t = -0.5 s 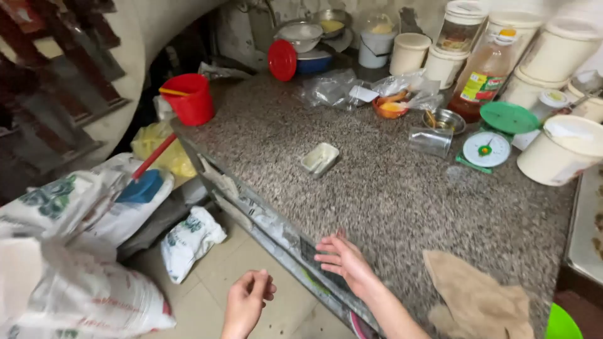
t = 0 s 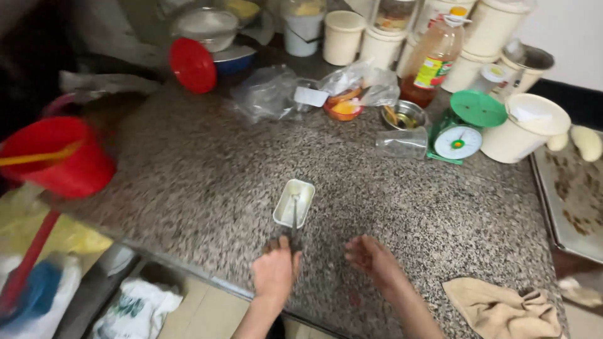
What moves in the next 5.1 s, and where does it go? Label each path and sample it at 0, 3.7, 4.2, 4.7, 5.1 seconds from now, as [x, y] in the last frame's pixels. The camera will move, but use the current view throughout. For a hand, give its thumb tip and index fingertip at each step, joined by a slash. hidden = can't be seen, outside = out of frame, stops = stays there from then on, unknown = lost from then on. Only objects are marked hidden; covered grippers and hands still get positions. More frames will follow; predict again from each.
metal spoon: [294, 217] [480, 114] stops
left hand: [299, 254]/[282, 242] [469, 128]/[463, 128] [426, 161]/[424, 159] [264, 189]/[268, 198] [248, 183]/[271, 185]

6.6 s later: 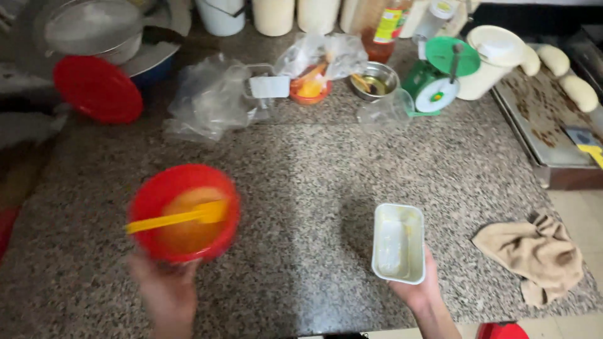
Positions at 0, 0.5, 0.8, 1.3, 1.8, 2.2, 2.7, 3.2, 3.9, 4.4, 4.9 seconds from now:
small metal loaf tin: [399, 243] [509, 281] [509, 278] [496, 290] [489, 272] [494, 274] [494, 272] [495, 271] [487, 239] [487, 252] [508, 263]
red bowl of yellow batter: [185, 213] [377, 207] [408, 227] [401, 224] stops
yellow plastic spatula: [187, 216] [376, 209] [405, 226] [389, 230] [400, 181] [397, 216] [390, 227] [394, 222] [499, 204] [465, 219] [409, 184]
left hand: [129, 255]/[150, 232] [341, 176]/[350, 184] [411, 161]/[401, 190] [434, 208]/[438, 208] [411, 187]/[409, 189] [401, 217]/[394, 217] [389, 242]/[386, 233] [400, 219]/[395, 226] [488, 196]/[505, 191] [462, 220]/[483, 217] [415, 187]/[424, 176]
right hand: [386, 256]/[394, 237] [495, 285]/[496, 270] [501, 282]/[500, 270] [489, 288]/[485, 278] [498, 274]/[487, 264] [504, 273]/[489, 264] [504, 268]/[484, 259] [513, 268]/[488, 258] [531, 249]/[500, 238] [542, 262]/[507, 247] [537, 258]/[500, 248]

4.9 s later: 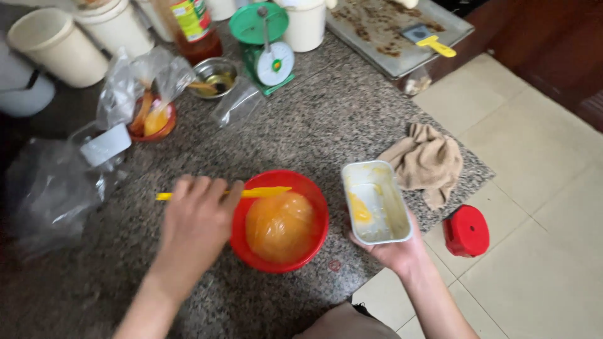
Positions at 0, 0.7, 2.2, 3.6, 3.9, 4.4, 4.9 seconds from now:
small metal loaf tin: [377, 202] [385, 208] [365, 199] [382, 205] [382, 205] [373, 202] [357, 204]
yellow plastic spatula: [241, 193] [274, 222] [306, 198] [284, 227] [281, 224] [278, 194] [306, 205]
left hand: [233, 202]/[239, 185] [272, 228]/[272, 224] [291, 209]/[305, 197] [285, 241]/[283, 232] [281, 222]/[282, 227] [268, 199]/[275, 188] [298, 214]/[305, 202]
right hand: [390, 189]/[362, 195] [395, 198]/[366, 205] [380, 193]/[352, 195] [391, 195]/[364, 205] [392, 196]/[365, 205] [394, 192]/[368, 197] [379, 196]/[356, 199]

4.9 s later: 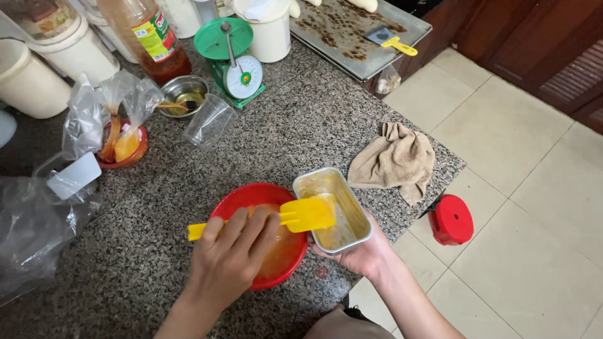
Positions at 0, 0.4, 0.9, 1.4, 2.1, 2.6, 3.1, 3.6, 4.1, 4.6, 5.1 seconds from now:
small metal loaf tin: [333, 210] [351, 203] [352, 207] [350, 208] [351, 210] [333, 205] [339, 207] [346, 205] [355, 206] stops
yellow plastic spatula: [275, 219] [215, 213] [230, 209] [256, 243] [255, 233] [272, 196] [265, 222] [218, 219] [228, 231] [257, 246] [254, 231]
left hand: [267, 230]/[274, 216] [205, 222]/[213, 206] [224, 214]/[222, 218] [261, 254]/[253, 254] [251, 237]/[256, 233] [248, 204]/[258, 195] [253, 236]/[262, 220] [211, 220]/[210, 218] [222, 232]/[218, 238] [257, 248]/[254, 255] [248, 228]/[253, 227]
right hand: [353, 200]/[331, 205] [364, 195]/[343, 197] [359, 197]/[337, 207] [359, 201]/[336, 209] [363, 200]/[338, 209] [359, 196]/[335, 201] [354, 199]/[329, 202] [358, 195]/[333, 205] [363, 197]/[339, 206] [364, 198]/[340, 206] [369, 199]/[342, 207]

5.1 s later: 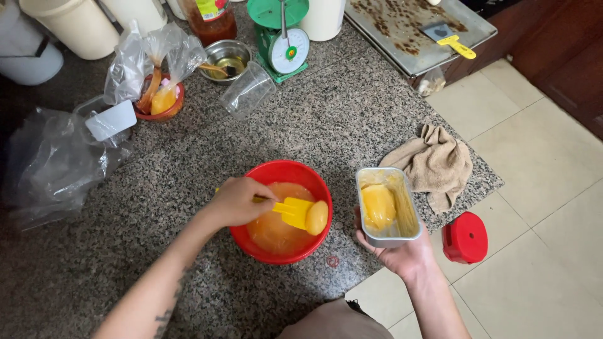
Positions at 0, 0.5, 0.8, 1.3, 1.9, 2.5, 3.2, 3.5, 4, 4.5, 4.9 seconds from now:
small metal loaf tin: [387, 205] [360, 193] [362, 196] [375, 196] [381, 203] [378, 170] [392, 210] [390, 210] [385, 202] [365, 200] [384, 198]
yellow plastic spatula: [278, 206] [305, 171] [317, 193] [250, 166] [219, 176] [210, 240] [287, 218] [286, 222] [272, 195] [310, 195] [259, 182]
left hand: [274, 202]/[278, 202] [289, 175]/[302, 162] [299, 204]/[317, 188] [229, 174]/[248, 159] [216, 183]/[228, 188] [206, 249]/[215, 255] [289, 231]/[285, 222] [286, 222]/[286, 228] [265, 198]/[273, 192] [299, 197]/[309, 192] [265, 192]/[259, 180]
right hand: [401, 197]/[371, 200] [394, 187]/[363, 191] [389, 193]/[358, 193] [391, 189]/[369, 189] [390, 196]/[358, 192] [386, 164]/[366, 163] [401, 199]/[378, 202] [399, 199]/[374, 203] [408, 197]/[381, 198] [399, 193]/[373, 189] [390, 196]/[364, 193]

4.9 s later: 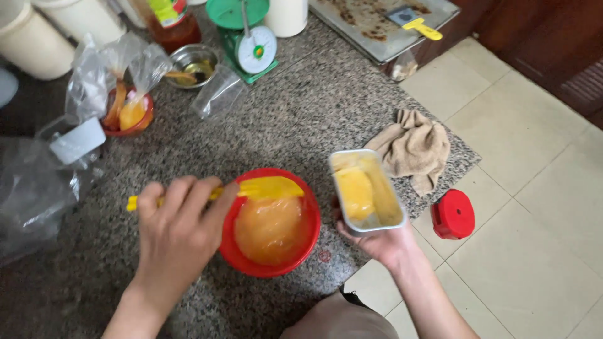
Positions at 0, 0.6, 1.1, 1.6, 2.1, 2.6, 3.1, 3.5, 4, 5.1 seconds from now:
small metal loaf tin: [367, 190] [378, 200] [376, 200] [365, 190] [336, 196] [353, 190] [377, 198] [375, 199] [376, 200] [342, 197]
yellow plastic spatula: [236, 191] [259, 224] [270, 225] [248, 197] [284, 198] [218, 188] [240, 221] [261, 233] [264, 223] [268, 205]
left hand: [243, 201]/[235, 189] [257, 225]/[256, 227] [271, 224]/[270, 231] [241, 201]/[248, 192] [271, 210]/[282, 194] [203, 196]/[218, 191] [234, 216]/[233, 223] [264, 244]/[260, 238] [265, 220]/[266, 225] [253, 222]/[267, 203]
right hand: [374, 187]/[347, 187] [382, 193]/[355, 198] [380, 192]/[351, 199] [386, 181]/[357, 188] [396, 176]/[365, 176] [382, 177]/[350, 176] [380, 190]/[352, 197] [378, 191]/[351, 199] [379, 193]/[352, 201] [354, 195]/[328, 198]

